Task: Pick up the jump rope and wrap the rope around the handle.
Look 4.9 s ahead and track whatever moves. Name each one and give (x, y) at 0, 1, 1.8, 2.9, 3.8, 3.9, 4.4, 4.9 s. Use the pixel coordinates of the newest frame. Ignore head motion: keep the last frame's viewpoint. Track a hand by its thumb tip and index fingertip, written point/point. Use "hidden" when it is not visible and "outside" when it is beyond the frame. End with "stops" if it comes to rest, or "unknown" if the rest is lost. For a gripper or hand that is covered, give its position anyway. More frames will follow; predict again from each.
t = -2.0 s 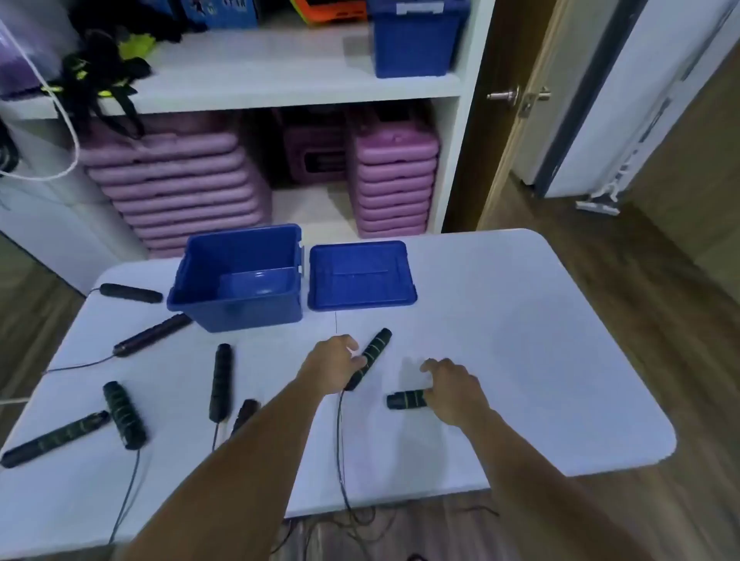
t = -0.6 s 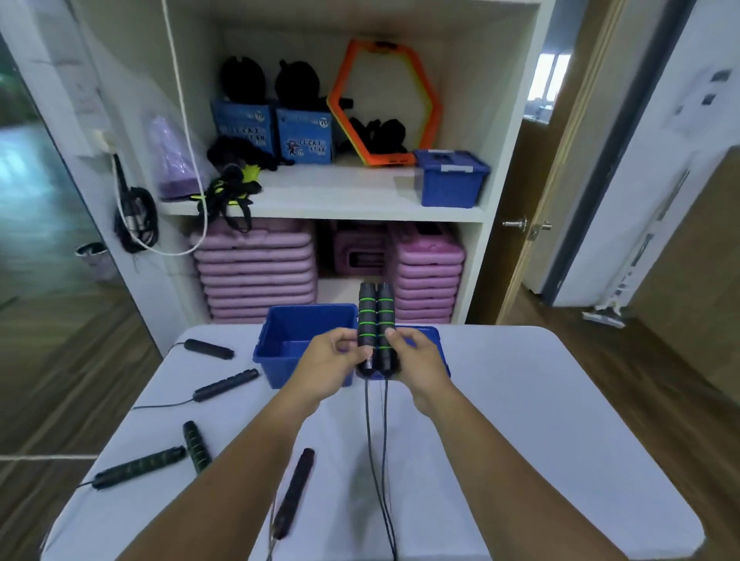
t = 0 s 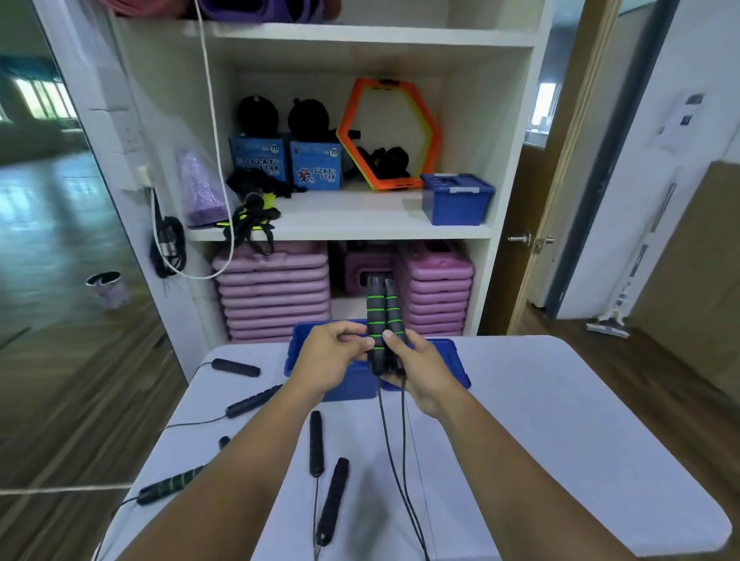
jump rope with green-striped black handles: (384, 323) (409, 336) (384, 302) (331, 263) (393, 330) (402, 333) (399, 279) (370, 242)
left hand: (370, 342)/(367, 332) (387, 339)/(388, 311) (404, 322)/(382, 334) (348, 246)/(335, 277) (404, 343)/(391, 326) (411, 352)/(402, 328) (407, 302)/(402, 278) (376, 265)/(350, 239)
right hand: (384, 334)/(376, 332) (423, 343)/(411, 339) (446, 289)/(435, 304) (419, 331)/(417, 340) (425, 289)/(426, 289) (430, 288)/(429, 288) (425, 288)/(414, 306) (419, 298)/(410, 305)

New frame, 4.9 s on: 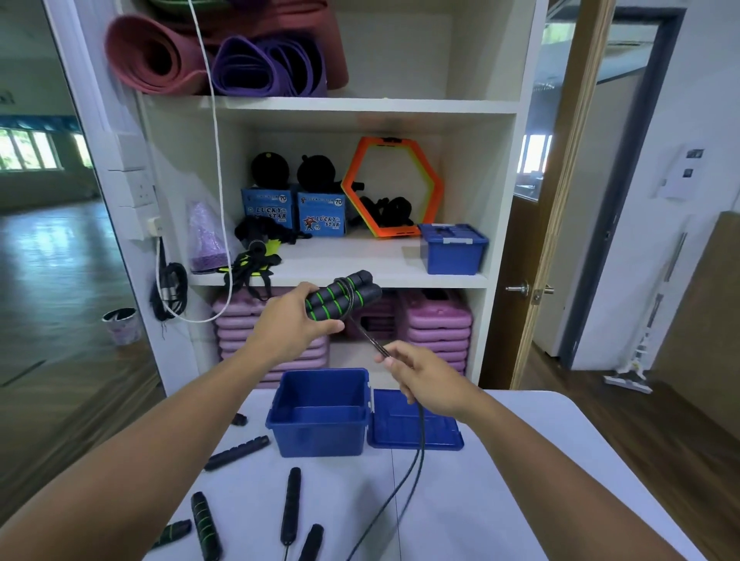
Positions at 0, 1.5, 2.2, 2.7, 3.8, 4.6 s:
jump rope with green-striped black handles: (338, 300) (344, 279) (400, 359) (407, 345) (406, 372) (346, 348)
left hand: (344, 322)/(322, 295) (347, 301)/(328, 276) (381, 389)/(382, 333) (383, 373)/(383, 329) (377, 399)/(379, 351) (345, 366)/(325, 341)
right hand: (384, 358)/(375, 364) (375, 356)/(375, 369) (399, 320)/(397, 319) (409, 317)/(403, 317) (397, 324)/(395, 327) (393, 340)/(387, 344)

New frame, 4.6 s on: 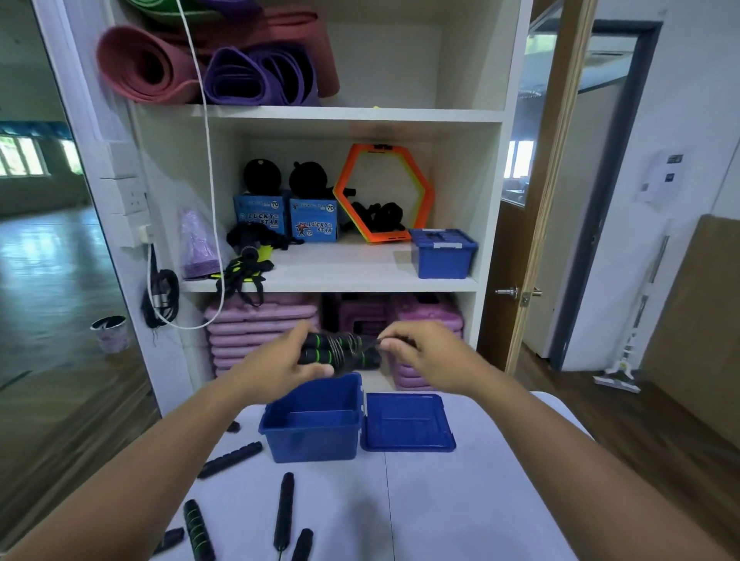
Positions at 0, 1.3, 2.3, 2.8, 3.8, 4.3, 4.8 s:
jump rope with green-striped black handles: (338, 352) (338, 338) (343, 344) (368, 352) (352, 392) (333, 370) (332, 380)
left hand: (337, 369)/(317, 345) (317, 314)/(309, 333) (312, 320)/(310, 346) (337, 326)/(335, 358) (346, 351)/(334, 343) (354, 368)/(331, 324) (347, 397)/(348, 332)
right hand: (383, 342)/(377, 346) (371, 381)/(371, 385) (377, 344)/(368, 341) (367, 328)/(362, 328) (358, 346)/(368, 355) (354, 337)/(363, 347) (377, 368)/(379, 369)

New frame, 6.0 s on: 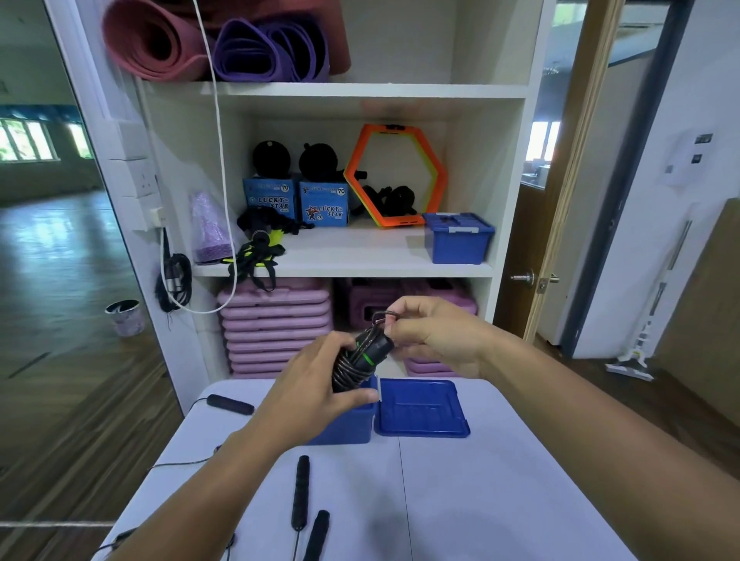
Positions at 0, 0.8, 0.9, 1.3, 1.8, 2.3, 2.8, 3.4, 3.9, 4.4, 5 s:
jump rope with green-striped black handles: (355, 364) (362, 385) (363, 382) (372, 356) (369, 347) (363, 337) (364, 337) (357, 329) (354, 333) (358, 328) (364, 320)
left hand: (380, 395)/(358, 354) (389, 360)/(387, 346) (392, 360)/(378, 347) (383, 353)/(369, 342) (387, 342)/(370, 317) (379, 333)/(367, 290) (381, 333)/(367, 297) (374, 323)/(363, 294) (371, 330)/(361, 302) (370, 326)/(363, 289) (370, 300)/(366, 281)
right hand: (384, 333)/(387, 326) (396, 344)/(409, 321) (396, 343)/(409, 320) (396, 343)/(416, 334) (393, 332)/(400, 323) (387, 321)/(389, 312) (398, 313)/(394, 316) (397, 303)/(393, 288) (396, 304)/(395, 312) (398, 307)/(383, 304) (388, 298)/(386, 278)

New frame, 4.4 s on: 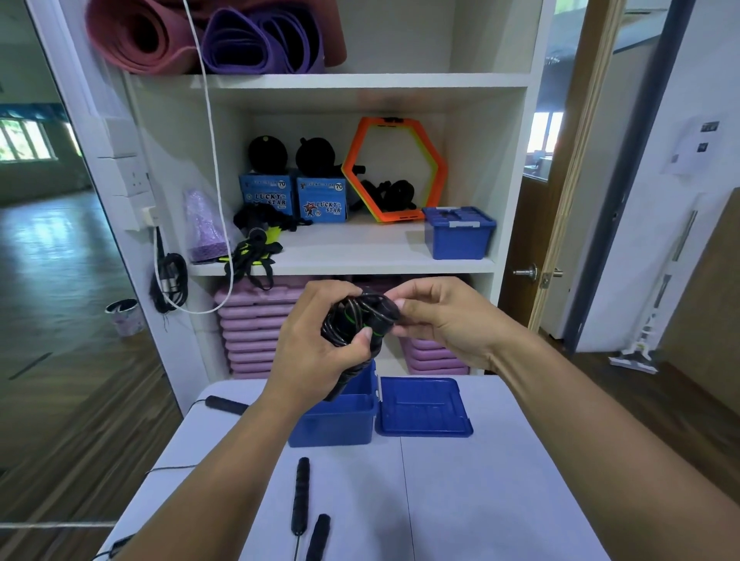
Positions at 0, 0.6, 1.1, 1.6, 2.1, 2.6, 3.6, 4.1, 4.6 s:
jump rope with green-striped black handles: (354, 332) (360, 324) (390, 353) (396, 352) (395, 334) (399, 335) (397, 393) (403, 367) (402, 338)
left hand: (366, 330)/(358, 291) (366, 302)/(361, 282) (374, 291)/(386, 307) (386, 301)/(390, 294) (395, 280)/(399, 287) (404, 283)/(409, 290) (381, 334)/(397, 333) (401, 324)/(412, 313) (424, 348)/(396, 282)
right hand: (396, 309)/(380, 306) (385, 300)/(382, 278) (401, 299)/(396, 287) (405, 301)/(403, 287) (410, 278)/(409, 268) (406, 276)/(411, 271) (384, 323)/(389, 317) (409, 302)/(412, 297) (413, 272)/(413, 274)

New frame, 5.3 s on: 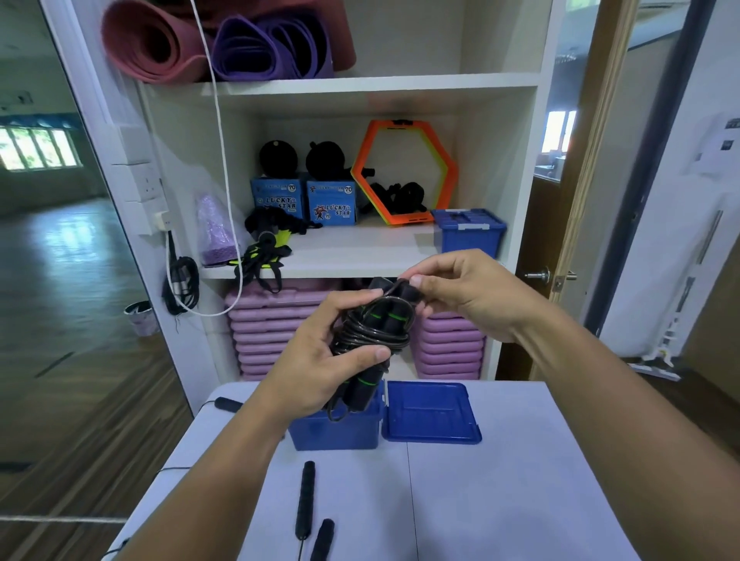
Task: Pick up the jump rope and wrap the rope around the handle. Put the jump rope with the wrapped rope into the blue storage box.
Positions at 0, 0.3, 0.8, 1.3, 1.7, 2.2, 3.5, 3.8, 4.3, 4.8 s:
jump rope with green-striped black handles: (370, 341) (378, 343) (373, 357) (364, 341) (371, 348) (366, 338) (321, 360) (335, 363) (328, 386) (312, 410)
left hand: (383, 349)/(384, 290) (390, 343)/(388, 291) (383, 357)/(386, 303) (374, 324)/(366, 271) (386, 329)/(371, 280) (375, 319)/(358, 274) (307, 350)/(313, 357) (307, 363)/(313, 366) (284, 398)/(295, 384) (284, 398)/(292, 383)
right hand: (414, 284)/(401, 284) (412, 293)/(406, 288) (407, 309)/(395, 287) (392, 305)/(377, 269) (391, 306)/(384, 288) (377, 295)/(377, 288) (326, 363)/(334, 354) (338, 364)/(346, 360) (330, 387)/(338, 383) (315, 418)/(315, 412)

